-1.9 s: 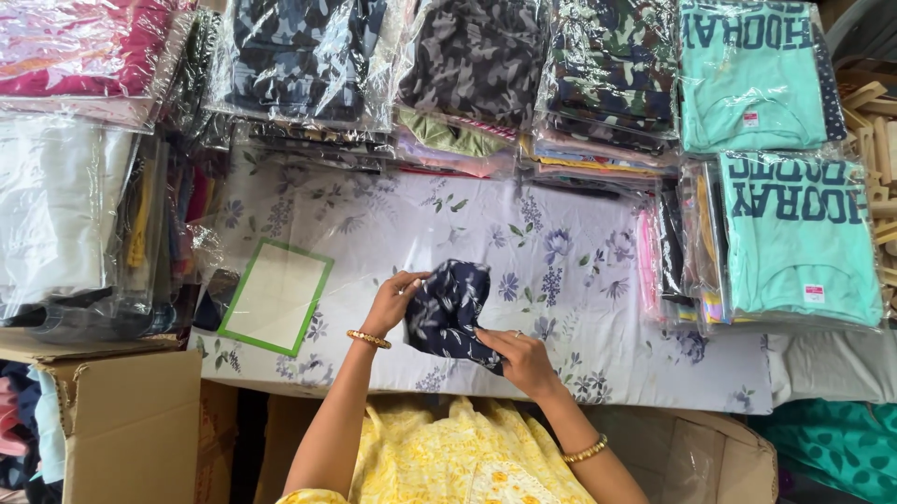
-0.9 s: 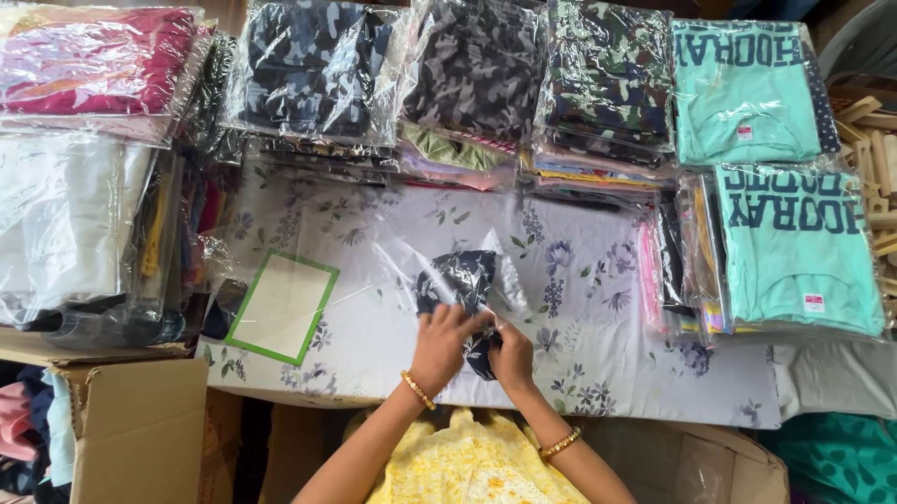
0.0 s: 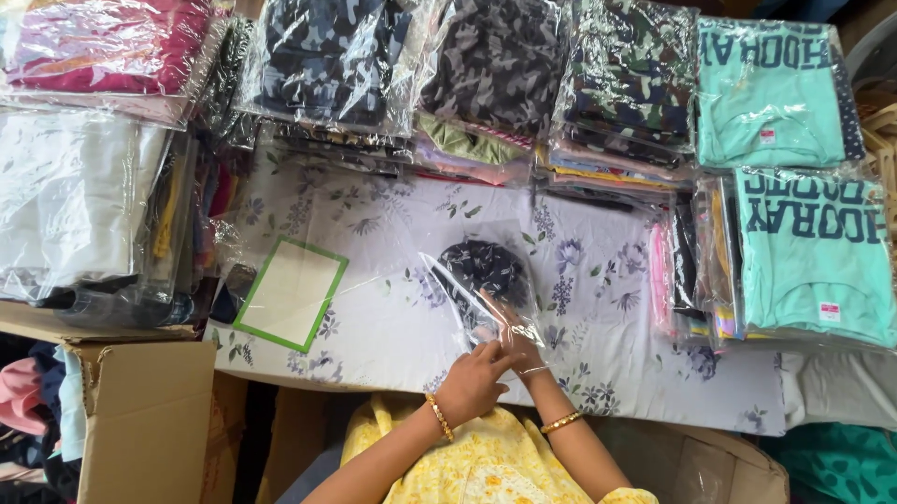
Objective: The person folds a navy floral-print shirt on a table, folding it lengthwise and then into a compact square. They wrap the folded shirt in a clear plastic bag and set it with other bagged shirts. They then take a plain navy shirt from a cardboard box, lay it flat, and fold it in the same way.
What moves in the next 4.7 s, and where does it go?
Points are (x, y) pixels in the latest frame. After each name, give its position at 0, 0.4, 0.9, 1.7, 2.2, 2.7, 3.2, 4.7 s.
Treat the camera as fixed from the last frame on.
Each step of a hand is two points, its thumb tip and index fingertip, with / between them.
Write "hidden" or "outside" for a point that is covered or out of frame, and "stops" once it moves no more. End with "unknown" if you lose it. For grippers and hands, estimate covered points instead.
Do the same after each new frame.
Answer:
navy floral-print shirt: (484, 284) (482, 290) (495, 292) (494, 295) (494, 286) (492, 282) (491, 270) (504, 271)
clear plastic bag: (479, 284) (478, 293) (495, 295) (491, 298) (493, 293) (492, 287) (492, 280) (506, 275)
left hand: (504, 395)/(523, 360) (491, 400)/(516, 362) (492, 377)/(516, 356) (500, 393)/(516, 365) (496, 391)/(515, 361) (500, 391)/(511, 364) (486, 391)/(500, 369) (564, 366)/(559, 331)
right hand: (484, 330)/(485, 294) (513, 338)/(517, 313) (515, 342)/(525, 309) (458, 348)/(452, 314) (474, 357)/(464, 320) (471, 321)/(487, 279) (471, 331)/(480, 294) (475, 303)/(474, 289)

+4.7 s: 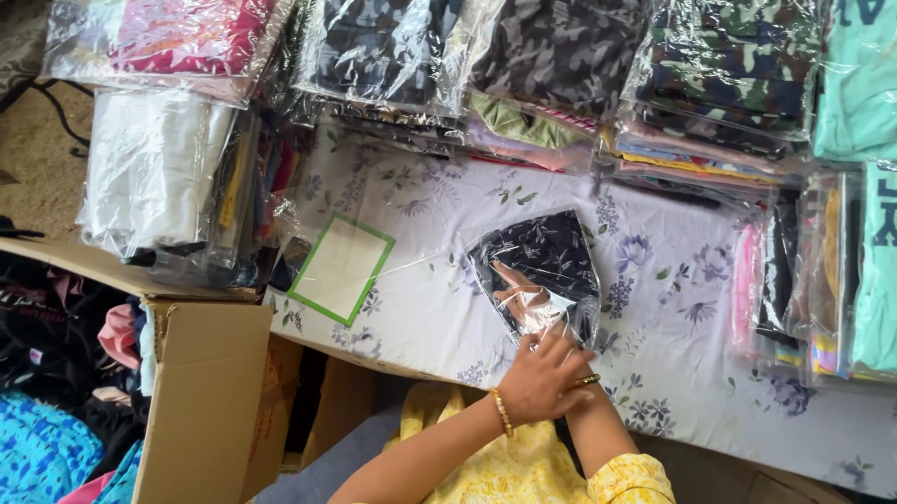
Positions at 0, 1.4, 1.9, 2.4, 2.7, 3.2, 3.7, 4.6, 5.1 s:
left hand: (585, 386)/(584, 348) (563, 366)/(585, 351) (561, 367)/(580, 350) (557, 365)/(570, 353) (539, 373)/(561, 358) (535, 375)/(555, 363) (542, 369)/(566, 355) (542, 384)/(560, 366) (500, 387)/(515, 353)
right hand: (506, 303)/(506, 289) (484, 290)/(472, 267) (487, 285)/(483, 253) (495, 287)/(490, 266) (483, 282)/(491, 258) (490, 317)/(487, 286) (473, 271)/(467, 246) (514, 327)/(526, 291) (547, 393)/(553, 357)

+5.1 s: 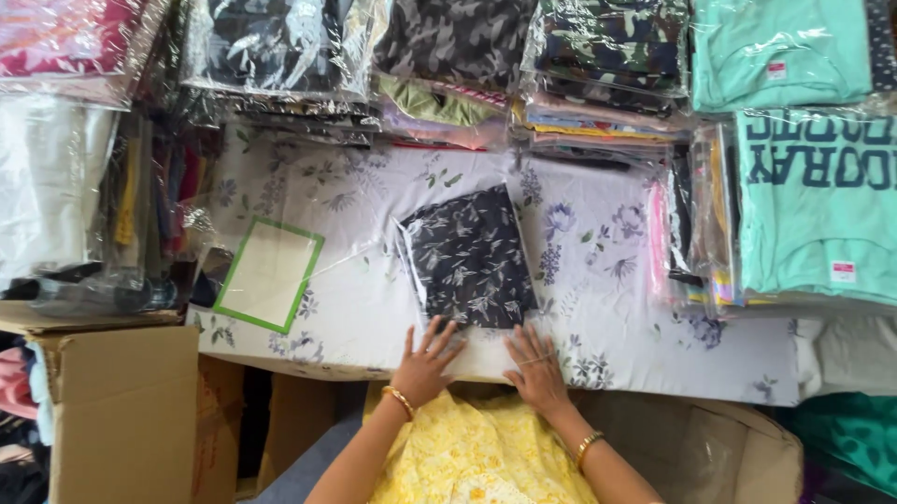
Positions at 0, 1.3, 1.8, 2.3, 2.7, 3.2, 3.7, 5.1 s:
navy floral-print shirt: (468, 260) (477, 277) (472, 272) (471, 270) (470, 268) (470, 258) (473, 275) (474, 283)
clear plastic bag: (468, 266) (477, 285) (472, 283) (470, 278) (469, 272) (470, 259) (474, 278) (474, 290)
left hand: (456, 375)/(467, 339) (423, 350)/(415, 314) (417, 327)/(422, 321) (405, 339)/(416, 325) (471, 308)/(464, 272) (468, 302)/(463, 268) (423, 327)/(400, 307) (427, 316)/(421, 310)
right hand: (503, 372)/(505, 337) (545, 338)/(552, 306) (540, 313)/(541, 313) (539, 335)/(532, 316) (471, 318)/(481, 281) (470, 311)/(479, 276) (527, 328)/(547, 311) (521, 318)/(528, 292)

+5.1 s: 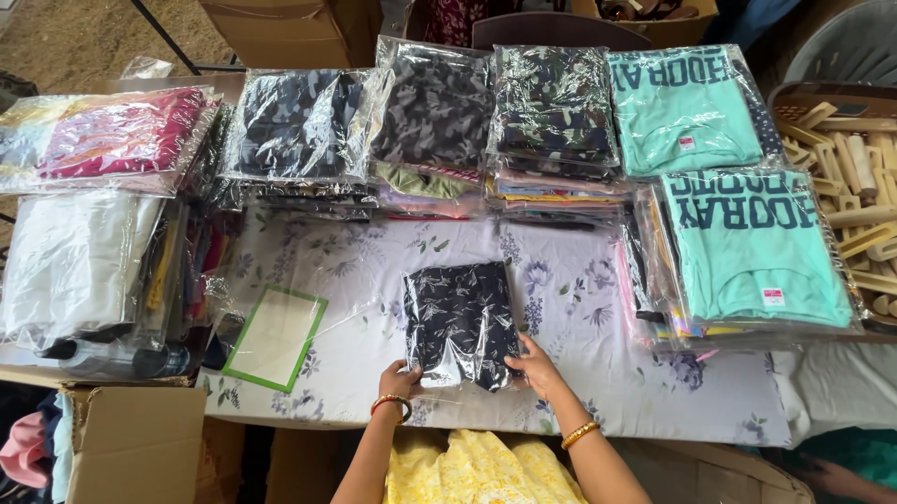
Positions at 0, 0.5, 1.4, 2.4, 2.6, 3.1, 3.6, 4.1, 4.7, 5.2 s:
navy floral-print shirt: (460, 325) (463, 323) (470, 299) (719, 90) (709, 111) (711, 115) (692, 84) stops
clear plastic bag: (460, 328) (463, 325) (469, 299) (716, 87) (706, 108) (709, 111) (689, 82) stops
left hand: (419, 366)/(414, 362) (417, 365)/(416, 351) (430, 358)/(420, 344) (654, 149)/(637, 123) (648, 167)/(636, 125) (660, 175)/(658, 130) (556, 272)/(556, 244) (232, 375)/(217, 352) (95, 467)/(99, 468) (65, 447)/(56, 457)
right hand: (504, 357)/(510, 337) (515, 364)/(516, 330) (538, 340)/(537, 311) (790, 137)/(822, 95) (724, 184)/(732, 153) (731, 190)/(748, 163) (623, 253)/(628, 239) (505, 348)/(509, 319) (490, 360)/(504, 322) (492, 356)/(507, 320)

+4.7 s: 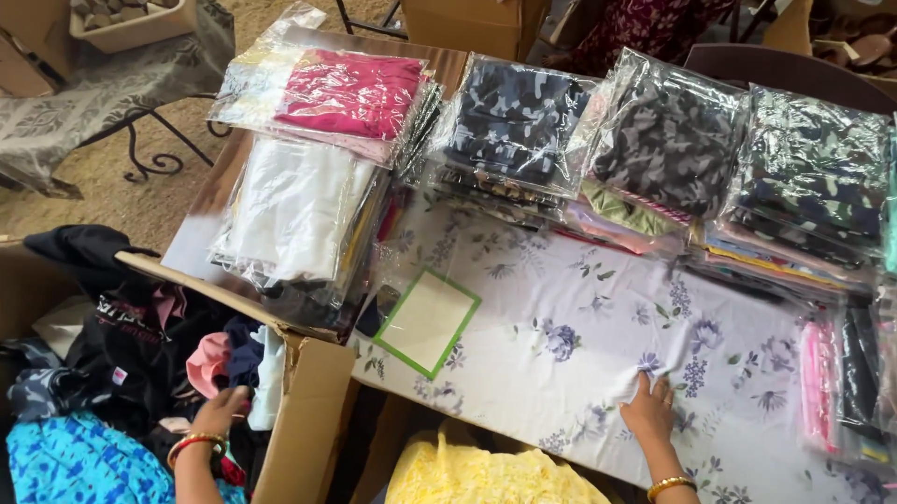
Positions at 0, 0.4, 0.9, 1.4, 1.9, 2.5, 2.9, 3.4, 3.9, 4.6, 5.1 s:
navy T-shirt with white lettering: (244, 350) (234, 346) (85, 386) (109, 264) (609, 324) (569, 329) (568, 321) (575, 312) (686, 381) (629, 338) (609, 336)
left hand: (249, 391)/(245, 389) (227, 366)/(216, 370) (100, 388)/(90, 378) (35, 286)/(65, 252) (517, 249)/(520, 240) (497, 321)/(469, 290) (525, 342)/(512, 309) (606, 361)/(607, 347) (722, 495)/(742, 483) (498, 346)/(487, 338) (490, 354)/(479, 307)
right hand: (618, 403)/(642, 370) (623, 401)/(646, 369) (622, 397)/(645, 365) (614, 384)/(635, 353) (651, 351)/(665, 314) (664, 343)/(674, 326) (607, 395)/(645, 367) (636, 367)/(631, 362) (613, 364)/(602, 352) (600, 310)/(608, 290) (677, 395)/(711, 377)

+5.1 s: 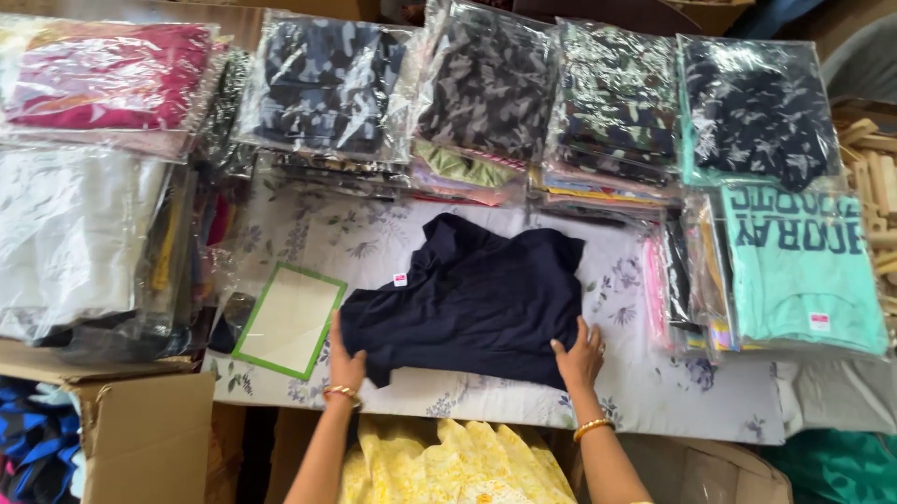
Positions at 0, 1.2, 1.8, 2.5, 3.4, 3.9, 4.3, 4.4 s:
navy T-shirt with white lettering: (474, 308) (473, 289) (471, 275) (474, 287) (474, 262) (473, 290) stops
left hand: (364, 355)/(338, 311) (364, 218)/(366, 213) (359, 349)/(377, 322) (342, 361)/(349, 355) (359, 305)/(343, 268) (341, 345)/(343, 301) (401, 340)/(398, 311) (393, 325)/(384, 301)
right hand: (555, 341)/(581, 317) (577, 232)/(584, 230) (563, 364)/(566, 348) (591, 374)/(584, 364) (573, 326)/(593, 326) (594, 352)/(606, 350) (541, 338)/(551, 313) (560, 329)/(573, 310)

